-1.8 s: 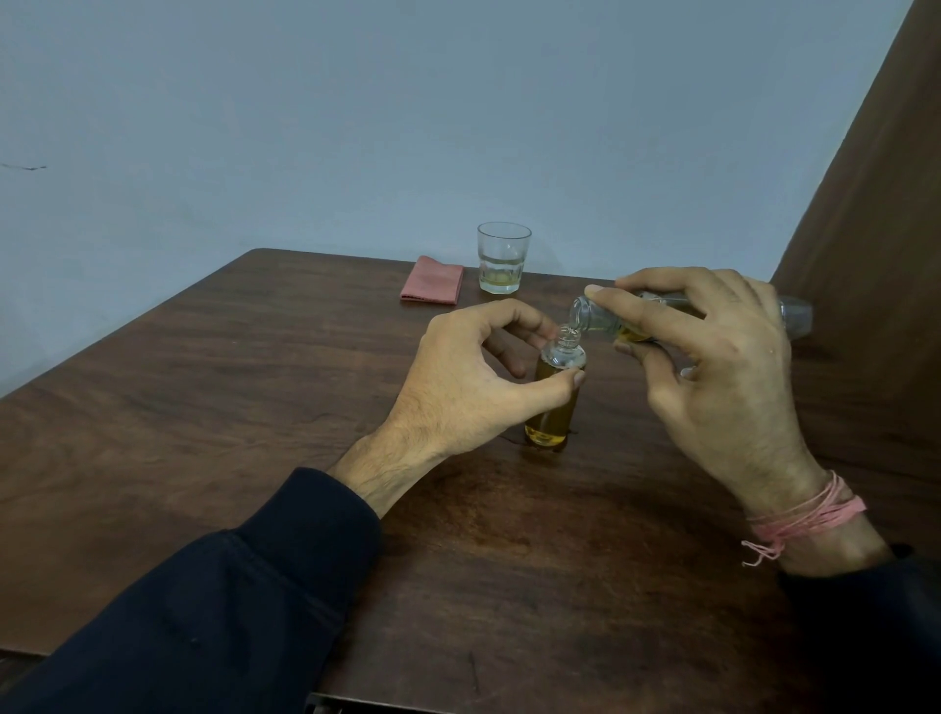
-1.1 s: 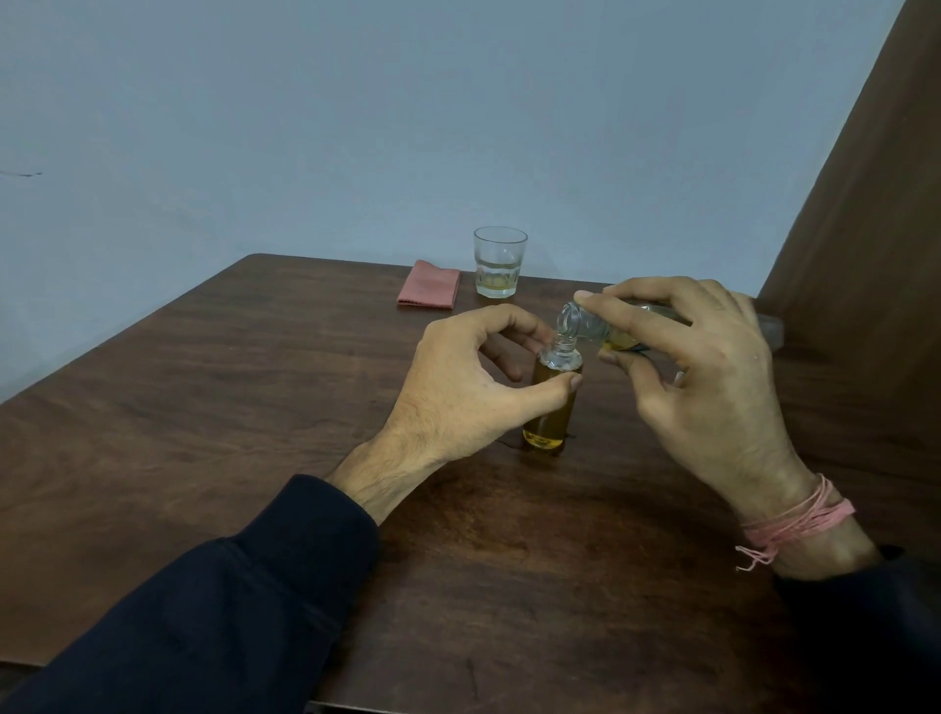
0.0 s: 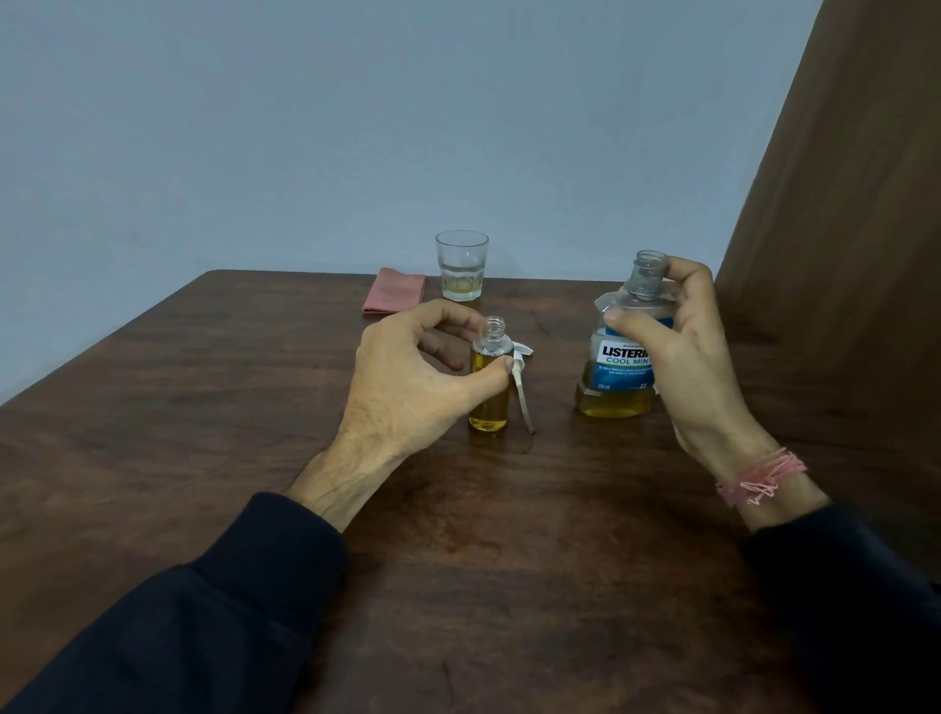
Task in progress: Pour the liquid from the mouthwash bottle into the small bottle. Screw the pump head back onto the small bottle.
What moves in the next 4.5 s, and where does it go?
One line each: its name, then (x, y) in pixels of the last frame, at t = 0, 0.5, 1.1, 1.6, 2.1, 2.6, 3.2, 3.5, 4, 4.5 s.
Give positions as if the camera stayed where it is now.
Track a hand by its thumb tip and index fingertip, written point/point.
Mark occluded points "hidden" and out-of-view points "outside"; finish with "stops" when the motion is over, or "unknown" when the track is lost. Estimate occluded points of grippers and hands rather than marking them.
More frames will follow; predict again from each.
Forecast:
Listerine mouthwash bottle: (623, 345) (622, 340) (625, 340) (606, 338) stops
small clear bottle: (491, 380) (481, 372) (484, 372) (483, 372) (475, 369) (475, 368) (475, 370) (474, 372) (486, 375) (490, 375)
white pump head: (519, 361) (519, 361) (519, 361) (519, 361) (519, 361) (509, 362) (509, 399) (526, 333) (595, 276) (581, 279)
left hand: (508, 355)/(482, 326) (502, 349)/(477, 318) (502, 349)/(478, 317) (508, 356)/(479, 318) (500, 351)/(473, 316) (497, 351)/(474, 317) (493, 358)/(476, 318) (495, 362)/(473, 308) (515, 360)/(477, 328) (519, 363)/(480, 327)
right hand: (602, 311)/(642, 265) (585, 315)/(643, 266) (583, 310)/(649, 265) (591, 315)/(614, 297) (502, 397)/(499, 395) (491, 395)/(508, 398) (496, 405)/(511, 382) (523, 358)/(535, 320) (572, 299)/(624, 256) (562, 302)/(613, 256)

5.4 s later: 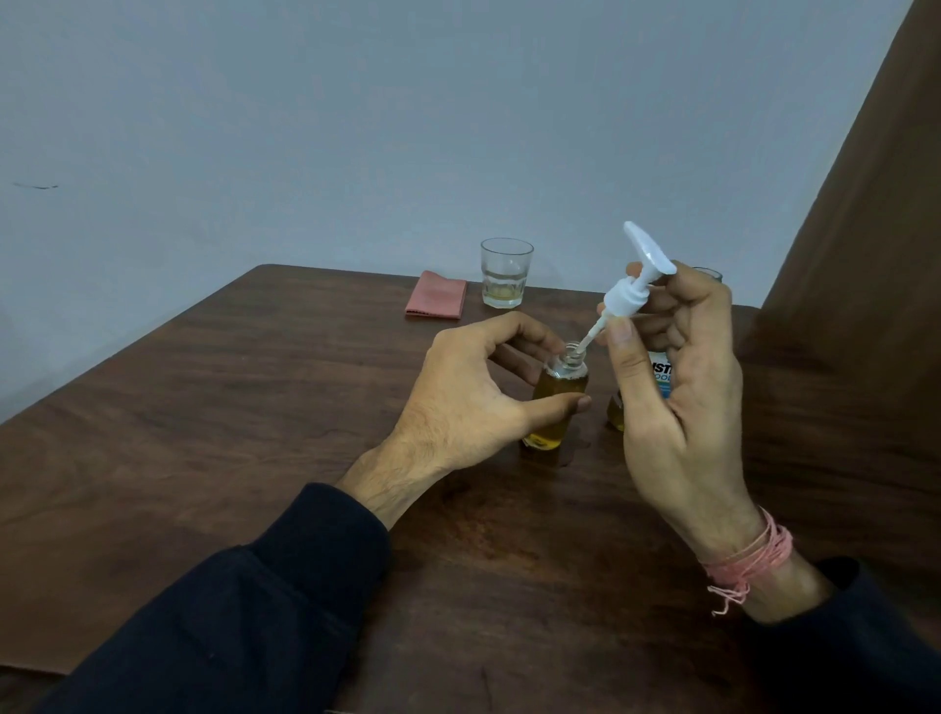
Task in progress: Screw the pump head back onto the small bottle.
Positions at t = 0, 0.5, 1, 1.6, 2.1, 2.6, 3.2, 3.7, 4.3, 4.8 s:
small clear bottle: (556, 400) (551, 403) (548, 402) (543, 403) (539, 403) (544, 415) (554, 414) stops
white pump head: (629, 293) (577, 319) (561, 335) (556, 335) (552, 336) (557, 346) (571, 342) (568, 344) (578, 343) (582, 344)
left hand: (585, 396)/(557, 345) (574, 394)/(552, 346) (575, 390)/(551, 344) (566, 385)/(540, 345) (564, 384)/(533, 348) (570, 401)/(546, 356) (576, 399)/(567, 364) (575, 400)/(571, 355) (583, 403)/(566, 391) (580, 403)/(571, 382)
right hand: (618, 321)/(637, 273) (579, 343)/(587, 310) (581, 345)/(569, 317) (566, 358)/(559, 321) (562, 369)/(555, 327) (573, 354)/(552, 327) (583, 351)/(564, 324) (567, 356)/(545, 329) (575, 356)/(553, 342) (568, 356)/(558, 340)

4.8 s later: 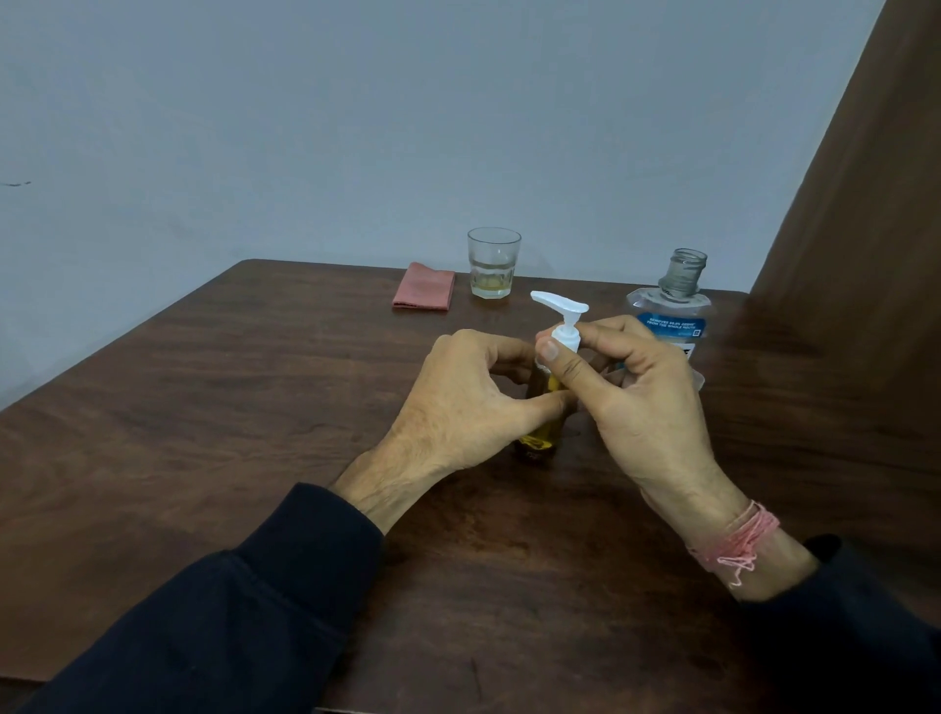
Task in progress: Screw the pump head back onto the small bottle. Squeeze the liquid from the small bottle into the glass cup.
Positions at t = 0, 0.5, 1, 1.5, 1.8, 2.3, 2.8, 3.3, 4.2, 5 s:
small clear bottle: (544, 406) (545, 406) (545, 408) (525, 392) (534, 372) (530, 361) (528, 364) (546, 373) (545, 407) (547, 406)
white pump head: (566, 330) (565, 334) (561, 332) (533, 323) (543, 310) (537, 302) (535, 303) (547, 302) (530, 365) (530, 368)
clear glass cup: (493, 262) (493, 262) (493, 262) (493, 262) (493, 262) (499, 255) (497, 275) (453, 344) (452, 362) (463, 356)
left hand: (567, 390)/(558, 370) (566, 391)/(559, 347) (560, 393)/(561, 362) (482, 357)/(475, 310) (500, 327)/(470, 263) (509, 266)/(488, 244) (505, 275)/(477, 273) (473, 344)/(415, 332) (474, 418)/(468, 326) (494, 403)/(459, 305)
right hand: (554, 343)/(544, 328) (555, 345)/(543, 328) (548, 349)/(542, 323) (503, 397)/(573, 273) (509, 379)/(569, 262) (500, 385)/(558, 264) (498, 382)/(556, 260) (513, 376)/(570, 253) (510, 406)/(501, 325) (508, 406)/(502, 338)

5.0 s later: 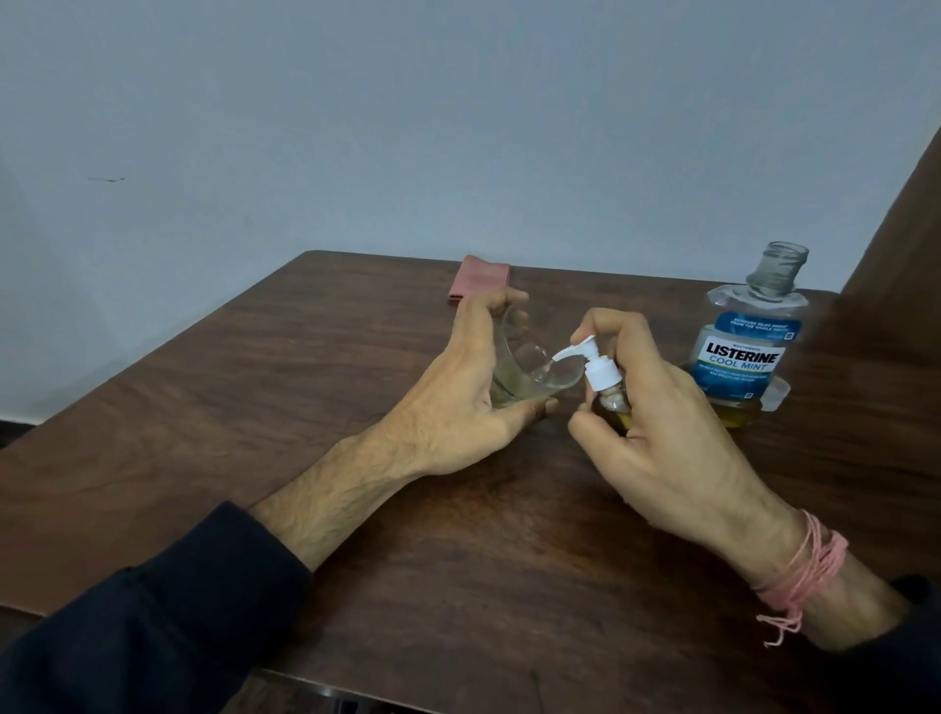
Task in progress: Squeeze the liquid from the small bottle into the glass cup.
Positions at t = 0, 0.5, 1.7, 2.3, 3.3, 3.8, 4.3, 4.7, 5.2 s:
small clear bottle: (617, 409) (601, 403) (620, 391) (608, 386) (695, 345) (726, 285) (773, 214) (762, 210) (757, 304)
white pump head: (600, 368) (582, 359) (605, 344) (594, 342) (716, 245) (753, 191) (820, 118) (804, 115) (782, 217)
clear glass cup: (535, 353) (531, 367) (537, 374) (532, 359) (543, 340) (552, 277) (556, 253) (559, 248) (570, 243)
left hand: (556, 403)/(522, 299) (566, 415)/(528, 313) (546, 431)/(554, 332) (564, 412)/(533, 316) (564, 370)/(521, 318) (564, 296)/(534, 255) (558, 273)/(541, 241) (554, 277)/(535, 227) (573, 416)/(582, 359)
right hand: (574, 407)/(571, 336) (564, 410)/(566, 341) (600, 384)/(603, 319) (590, 396)/(597, 316) (569, 389)/(651, 267) (576, 377)/(623, 291) (580, 373)/(622, 286) stops

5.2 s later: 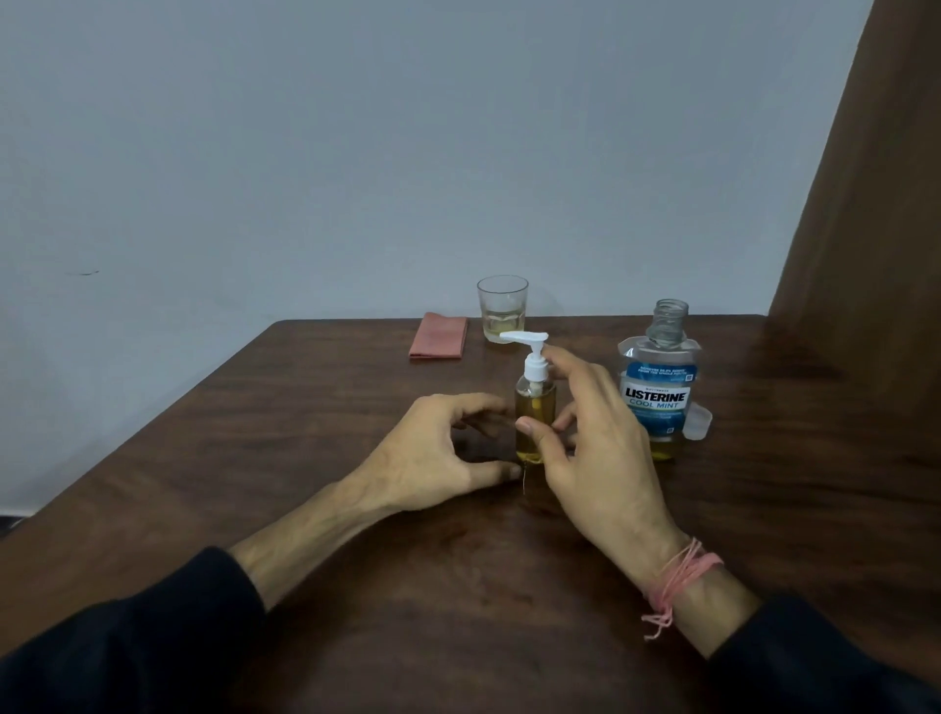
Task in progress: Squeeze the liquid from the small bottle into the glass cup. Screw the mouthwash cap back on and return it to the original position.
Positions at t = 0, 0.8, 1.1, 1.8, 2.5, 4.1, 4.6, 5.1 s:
Listerine mouthwash bottle: (657, 386) (657, 386) (657, 386) (657, 386) (657, 386) (633, 387) (515, 384) (533, 405)
small clear bottle: (534, 420) (559, 342) (561, 323) (568, 302) stops
white pump head: (535, 362) (557, 305) (562, 280) (568, 263) stops
translucent mouthwash cap: (697, 423) (697, 423) (697, 423) (697, 423) (697, 423) hidden (679, 418) (606, 373)
left hand: (516, 466)/(522, 411) (551, 371)/(545, 351) (570, 341)/(547, 323) (577, 318)/(552, 307) (495, 326)/(486, 338) (633, 418)/(616, 381) (522, 415)/(503, 387) (539, 436)/(517, 402)
right hand: (524, 425)/(546, 347) (535, 406)/(549, 343) (533, 409)/(540, 355) (536, 404)/(540, 358) (529, 410)/(532, 364) (717, 342)/(728, 325) (658, 420)/(669, 393) (591, 389)/(607, 361)

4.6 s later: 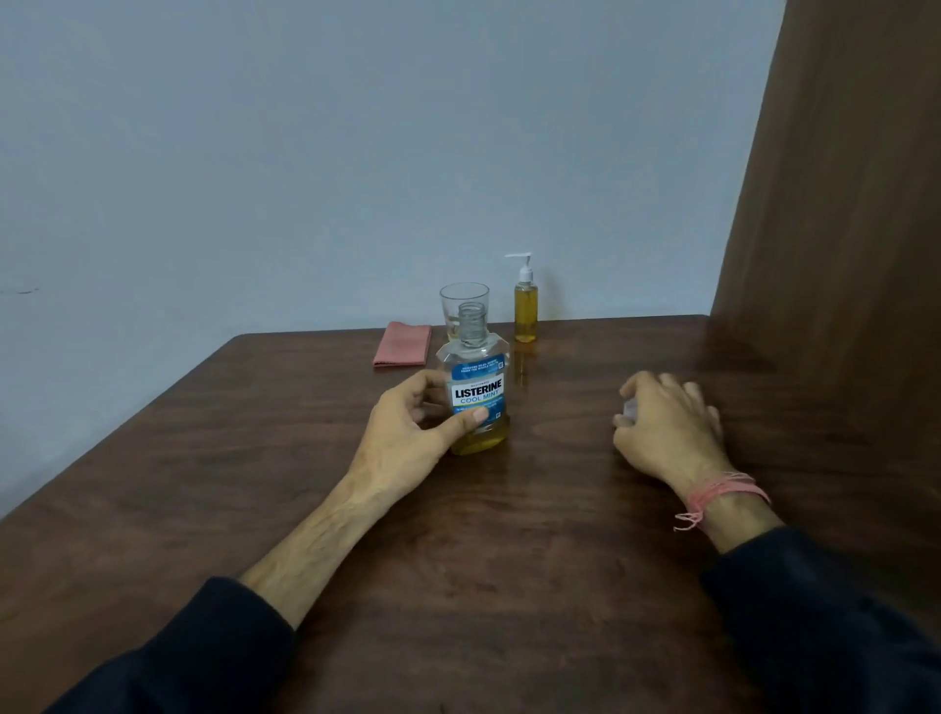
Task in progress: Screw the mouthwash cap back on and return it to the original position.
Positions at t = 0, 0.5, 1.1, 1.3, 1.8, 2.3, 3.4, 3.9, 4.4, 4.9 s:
Listerine mouthwash bottle: (475, 383) (493, 401) (519, 423) (533, 432) (528, 430) (531, 433) (532, 446) (508, 436) (521, 449) (512, 442)
translucent mouthwash cap: (631, 409) (557, 368) (556, 320) (544, 324) (525, 345) (525, 348) (508, 359) (516, 353) stops
left hand: (483, 413)/(465, 387) (500, 432)/(478, 401) (522, 449)/(517, 388) (534, 460)/(531, 399) (533, 455)/(528, 395) (543, 469)/(527, 411) (533, 441)/(530, 411) (531, 439)/(487, 406) (540, 468)/(529, 441) (524, 454)/(475, 463)
right hand: (612, 412)/(621, 387) (547, 384)/(559, 356) (575, 330)/(580, 311) (567, 331)/(567, 301) (560, 344)/(533, 314) (539, 356)/(534, 313) (538, 354)/(519, 332) (540, 352)/(529, 325) (538, 355)/(522, 333) (548, 352)/(532, 333)

